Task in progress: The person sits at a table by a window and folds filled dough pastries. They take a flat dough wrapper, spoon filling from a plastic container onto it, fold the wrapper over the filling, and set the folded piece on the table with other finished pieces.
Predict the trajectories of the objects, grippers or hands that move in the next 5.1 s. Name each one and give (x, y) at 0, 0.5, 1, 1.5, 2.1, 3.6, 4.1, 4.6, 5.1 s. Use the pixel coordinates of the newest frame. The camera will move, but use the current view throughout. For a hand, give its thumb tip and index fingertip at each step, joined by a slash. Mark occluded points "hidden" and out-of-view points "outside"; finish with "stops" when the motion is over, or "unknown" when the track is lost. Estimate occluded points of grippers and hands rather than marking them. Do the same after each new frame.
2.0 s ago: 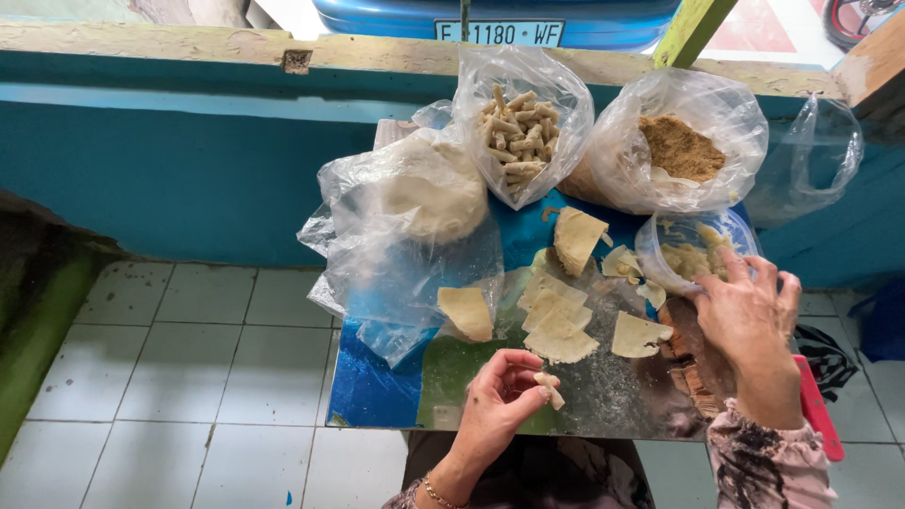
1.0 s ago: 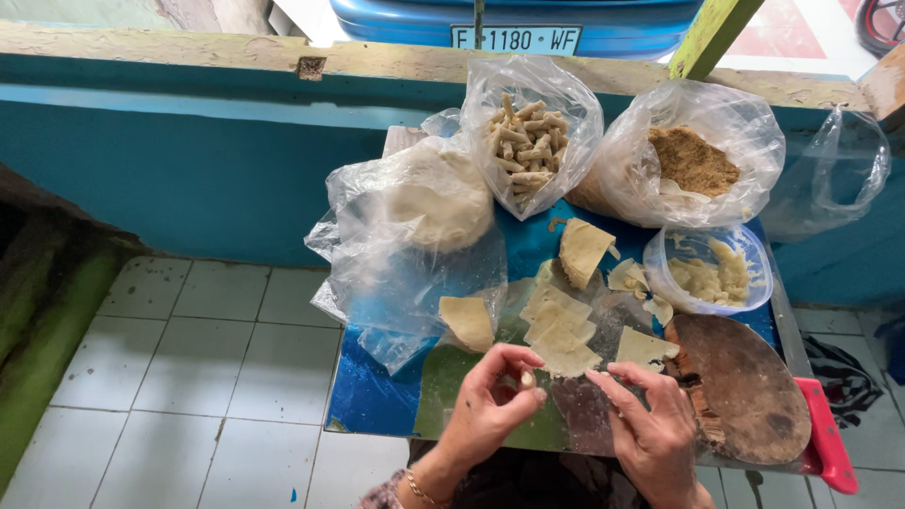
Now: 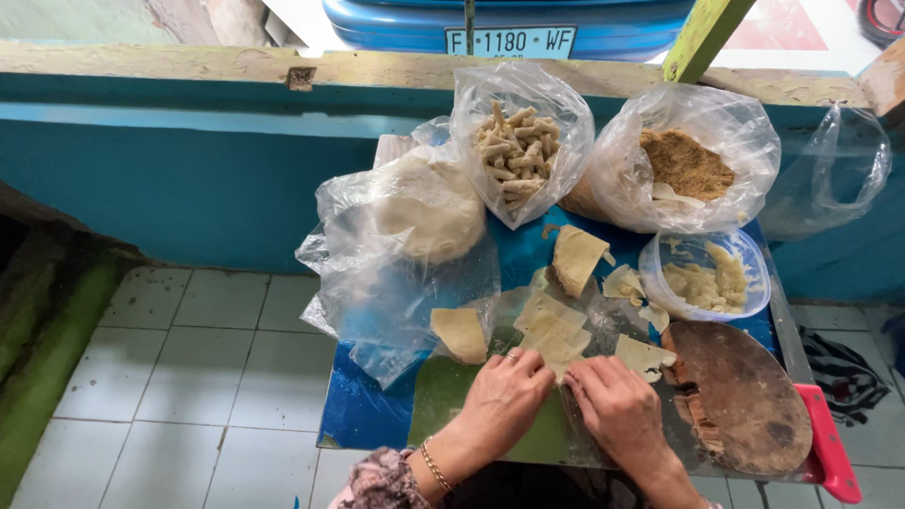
small rolled pastry: (560, 379) (716, 259) hidden hidden hidden hidden hidden hidden hidden
white plastic spoon: (672, 195) (672, 195) (657, 188) (679, 184) (709, 178) (565, 361) (565, 359) (585, 345) (679, 195)
left hand: (539, 389)/(540, 385) (534, 415)/(536, 389) (536, 413)/(537, 386) (536, 415)/(537, 389) (539, 416)/(541, 393) (535, 387)/(545, 362) (527, 386)/(538, 363) (524, 379)/(519, 367) (526, 376)/(515, 369)
right hand: (574, 381)/(578, 372) (712, 284)/(727, 253) (643, 170)/(666, 169) (649, 173)/(644, 169) (716, 161)/(712, 159) (601, 386)/(581, 356) (602, 387)/(580, 356) (613, 356)/(599, 333) (629, 266)/(628, 264)

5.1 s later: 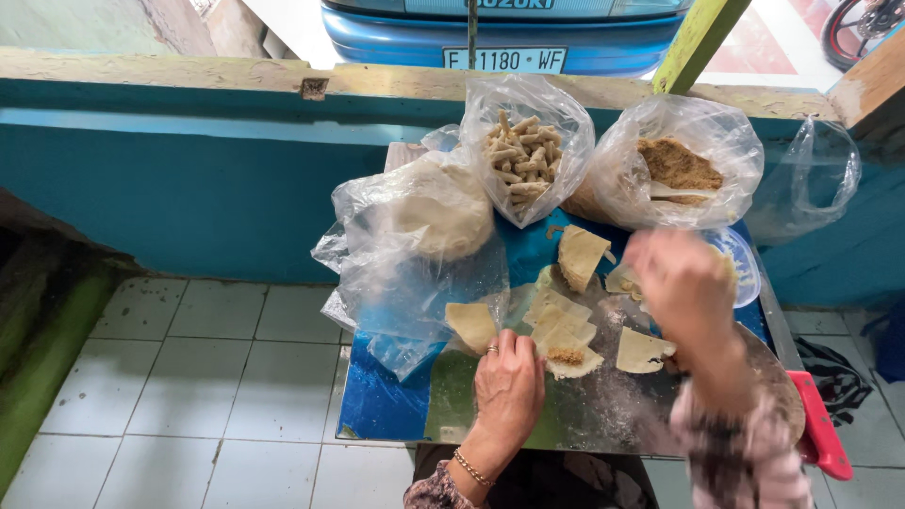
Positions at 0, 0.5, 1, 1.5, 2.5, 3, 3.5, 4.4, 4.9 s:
fan-shaped dough wrapper: (570, 358) (572, 359) (570, 358) (557, 353) (559, 350) (568, 379) (572, 386) (572, 376) (570, 364)
left hand: (540, 362)/(530, 355) (557, 364)/(548, 356) (550, 375)/(559, 360) (542, 359)/(551, 349) (553, 352)/(554, 353) (557, 388)/(555, 390) (569, 403)/(569, 398) (561, 378)/(560, 374) (560, 376)/(560, 363)
right hand: (637, 253)/(635, 252) (593, 362)/(601, 349) (581, 372)/(586, 342) (574, 370)/(570, 347) (575, 365)/(570, 346) (579, 397)/(578, 387) (582, 403)/(585, 389) (586, 385)/(590, 375) (585, 376)/(580, 358)

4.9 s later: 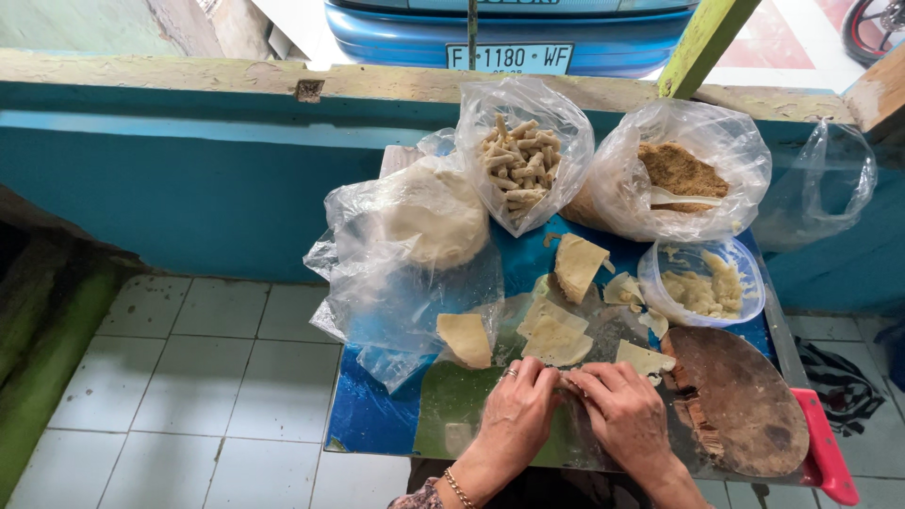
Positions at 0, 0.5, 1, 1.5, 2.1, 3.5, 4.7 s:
white plastic spoon: (676, 198) (676, 198) (663, 204) (666, 197) (693, 242) (570, 388) (630, 340)
fan-shaped dough wrapper: (564, 380) (563, 220) hidden hidden hidden hidden hidden
fan-shaped dough wrapper: (557, 345) (557, 345) (561, 345) (565, 338) (563, 410) (554, 407) (554, 407)
left hand: (552, 394)/(553, 381) (539, 370)/(529, 364) (519, 358)/(520, 346) (546, 348)/(547, 336) (544, 393)/(541, 387) (539, 373)/(541, 362) (517, 421)/(520, 409)
right hand: (578, 394)/(573, 375) (579, 230)/(566, 206) (650, 210)/(674, 213) (665, 180)/(660, 181) (720, 250)/(710, 259) (600, 399)/(590, 379) (663, 346)/(648, 345)

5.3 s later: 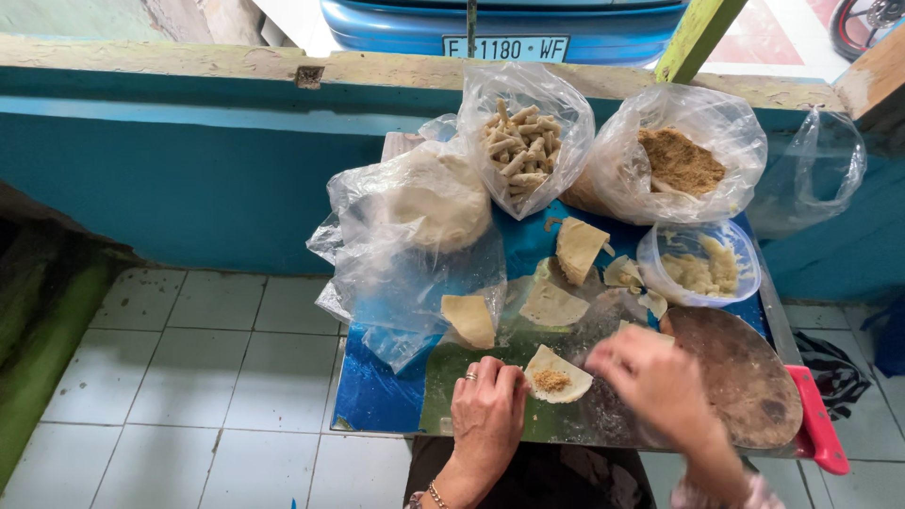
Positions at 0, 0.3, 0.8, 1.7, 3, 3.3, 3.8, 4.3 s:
fan-shaped dough wrapper: (554, 378) (556, 378) (554, 371) (548, 362) stops
left hand: (526, 385)/(517, 381) (529, 387)/(522, 383) (545, 387)/(543, 373) (538, 367)/(533, 356) (538, 371)/(544, 365) stops
right hand: (594, 357)/(595, 353) (588, 384)/(595, 379) (567, 397)/(573, 373) (557, 373)/(557, 361) (561, 356)/(563, 343) (658, 288)/(667, 277) (676, 289)/(684, 270) (580, 373)/(552, 345)

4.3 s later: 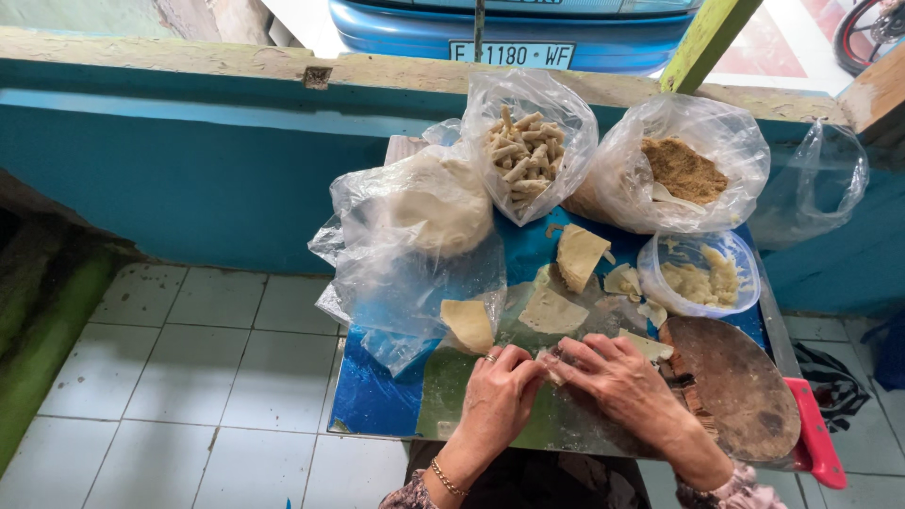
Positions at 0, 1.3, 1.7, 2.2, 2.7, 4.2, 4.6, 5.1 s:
fan-shaped dough wrapper: (550, 370) (550, 382) (555, 403) (560, 428) (568, 431) (576, 397) (578, 395) hidden
torn dough wrapper: (646, 346) (646, 346) (646, 346) (620, 353) (593, 363) (588, 375) (580, 380) (574, 380)
left hand: (540, 381)/(540, 374) (543, 392)/(544, 388) (592, 373)/(597, 367) (598, 344)/(598, 334) (575, 398)/(582, 390) (565, 402)/(561, 404) stops
right hand: (578, 382)/(551, 353) (557, 396)/(559, 383) (574, 432)/(569, 417) (587, 451)/(580, 431) (579, 442)/(578, 428) (591, 393)/(591, 383) (601, 379)/(607, 368) (592, 413)/(588, 388)

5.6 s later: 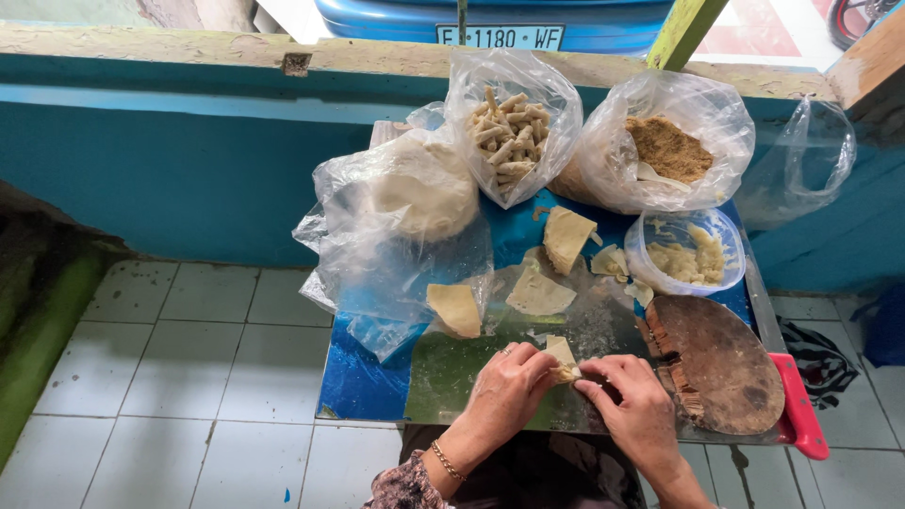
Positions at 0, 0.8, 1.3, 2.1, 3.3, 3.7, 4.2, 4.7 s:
left hand: (551, 378)/(550, 369) (549, 378)/(550, 373) (555, 381)/(550, 372) (557, 367)/(551, 364) (553, 357)/(549, 356) stops
right hand: (582, 384)/(586, 366) (571, 379)/(571, 364) (565, 375)/(565, 363) (564, 365)/(574, 358) (660, 287)/(666, 277) (653, 290)/(660, 272) (595, 356)/(561, 338) (608, 357)/(587, 327)

